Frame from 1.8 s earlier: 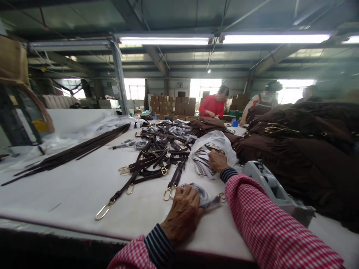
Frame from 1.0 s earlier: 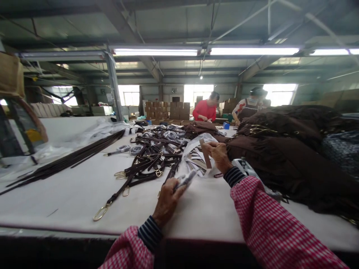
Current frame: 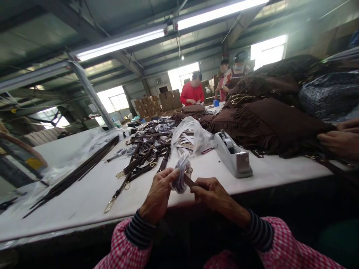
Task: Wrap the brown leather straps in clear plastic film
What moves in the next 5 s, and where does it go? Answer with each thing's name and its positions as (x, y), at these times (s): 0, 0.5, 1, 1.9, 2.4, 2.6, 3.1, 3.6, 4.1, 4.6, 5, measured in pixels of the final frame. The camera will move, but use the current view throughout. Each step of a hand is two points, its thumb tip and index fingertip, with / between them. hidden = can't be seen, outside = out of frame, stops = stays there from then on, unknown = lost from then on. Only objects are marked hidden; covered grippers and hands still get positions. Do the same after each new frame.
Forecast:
coiled strap in clear plastic: (182, 175) (184, 176) (180, 177) (195, 175) (195, 176) (198, 174) (190, 174) (190, 176) (191, 174) (193, 176) (194, 176)
brown and white paper strip: (192, 185) (193, 183) (193, 186) (198, 180) (196, 177) (198, 174) (193, 175) (195, 177) (196, 179) stops
left hand: (182, 168)/(184, 176) (185, 171)/(187, 179) (183, 166)/(185, 176) (197, 182)/(198, 184) (195, 177)/(194, 170) (195, 175)/(197, 174) (198, 178)/(193, 174) (199, 180)/(198, 179) (199, 181)/(197, 183) (196, 185)/(196, 184) (200, 184)/(196, 185)
right hand: (190, 186)/(194, 195) (189, 182)/(195, 194) (201, 176)/(198, 167) (204, 186)/(200, 192) (201, 180)/(199, 181) (199, 182)/(195, 175) (195, 181)/(197, 181) (199, 177)/(198, 181) (201, 182)/(198, 184) (207, 192)/(198, 185) (206, 193)/(196, 182)

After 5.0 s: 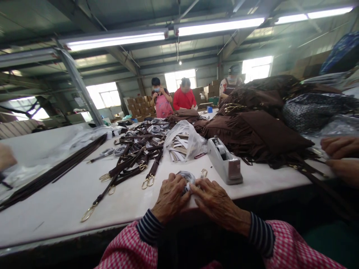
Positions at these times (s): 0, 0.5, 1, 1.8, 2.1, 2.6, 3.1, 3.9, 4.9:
coiled strap in clear plastic: (187, 182) (187, 180) (187, 177) (185, 175) (180, 180) (188, 183) (187, 183) (178, 205) (170, 210)
brown and white paper strip: (189, 185) (189, 187) (189, 182) (185, 176) (180, 181) (189, 185) (188, 185) (184, 189) (163, 191)
piece of clear tape: hidden hidden (230, 156) (238, 168) (241, 178) (194, 186) (191, 185) hidden hidden
left hand: (192, 190)/(188, 191) (187, 192)/(188, 188) (188, 182)/(186, 186) (186, 177)/(184, 182) (182, 182)/(180, 187) (190, 186)/(188, 190) (190, 186)/(187, 192) (185, 188)/(179, 200) (161, 173)/(158, 177)
right hand: (198, 200)/(188, 188) (235, 150)/(237, 158) (232, 156)/(234, 159) (234, 167)/(240, 173) (239, 177)/(245, 184) (194, 184)/(201, 198) (191, 183)/(201, 197) (193, 195)/(182, 191) (182, 205)/(180, 204)

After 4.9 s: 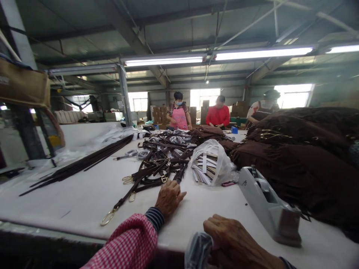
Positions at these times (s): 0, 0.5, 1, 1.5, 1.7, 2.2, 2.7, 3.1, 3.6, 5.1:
coiled strap in clear plastic: (199, 250) (173, 218) (175, 112) hidden hidden hidden hidden hidden hidden hidden
brown and white paper strip: (194, 221) (182, 216) hidden hidden hidden hidden hidden hidden hidden hidden
left hand: (185, 192)/(181, 197) (183, 193)/(180, 194) (181, 195)/(180, 193) (178, 194)/(179, 191) (177, 193)/(178, 189) (177, 194)/(180, 191) (178, 190)/(176, 195) outside outside unknown
right hand: (216, 251)/(213, 248) (180, 234)/(182, 225) (181, 127)/(182, 126) (175, 170)/(176, 170) (173, 173)/(176, 174) (180, 179)/(183, 181) (182, 185)/(183, 186) (181, 186)/(182, 183) (181, 186)/(182, 182) unknown

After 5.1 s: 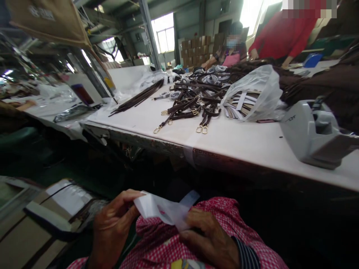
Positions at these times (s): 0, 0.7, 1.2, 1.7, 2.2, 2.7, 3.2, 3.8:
clear plastic film sleeve: (162, 209) (179, 177) (184, 169) (160, 155) (196, 159) (212, 169) (216, 167) (206, 150)
left hand: (146, 200)/(144, 199) (151, 151)/(154, 157) (139, 145)/(144, 140) (148, 144)/(143, 137) (188, 165)/(185, 162) (201, 178)/(198, 161) (222, 178)/(217, 173) (213, 150)/(207, 162)
right hand: (181, 234)/(189, 244) (224, 185)/(231, 198) unknown

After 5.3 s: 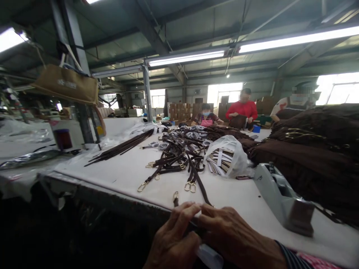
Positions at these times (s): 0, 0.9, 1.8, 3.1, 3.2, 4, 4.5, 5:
clear plastic film sleeve: (206, 253) outside outside outside outside (198, 261) outside (209, 253)
brown leather strap with gold buckle: (204, 194) (230, 210) (210, 191) (219, 201) (219, 198) (218, 214) (223, 226) (217, 229)
left hand: (194, 240)/(204, 246) outside (193, 261)/outside (209, 256)/(214, 263) (211, 252)/(215, 260) (216, 259)/(210, 256) (225, 267)/(220, 257) (230, 259)/(226, 253)
right hand: (203, 231)/(200, 234) (219, 230)/(215, 238) (206, 180)/(203, 190) (217, 190)/(213, 201) (216, 195)/(211, 205) (222, 207)/(212, 206) (227, 234)/(222, 231) (220, 235)/(215, 239)

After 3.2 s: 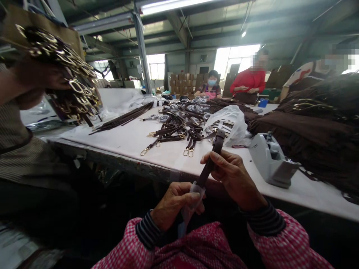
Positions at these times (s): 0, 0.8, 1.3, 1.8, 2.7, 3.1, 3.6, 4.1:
clear plastic film sleeve: (191, 204) (190, 199) (194, 205) (200, 194) (200, 206) (202, 204) (206, 197) (197, 204)
brown leather strap with gold buckle: (213, 156) (211, 169) (214, 176) (208, 179) (208, 174) (212, 172) (215, 170) (212, 169)
left hand: (201, 193)/(204, 198) (206, 197)/(201, 196) (212, 201)/(209, 196) (216, 197)/(214, 195) (220, 193)/(214, 182) (214, 182)/(207, 171) (216, 198)/(215, 205) (208, 178)/(209, 195)
right hand: (210, 152)/(205, 161) (215, 164)/(206, 164) (216, 180)/(213, 179) (211, 182)/(206, 185) (205, 171)/(204, 174) (212, 167)/(204, 163) (217, 157)/(214, 155) (208, 173)/(203, 176)

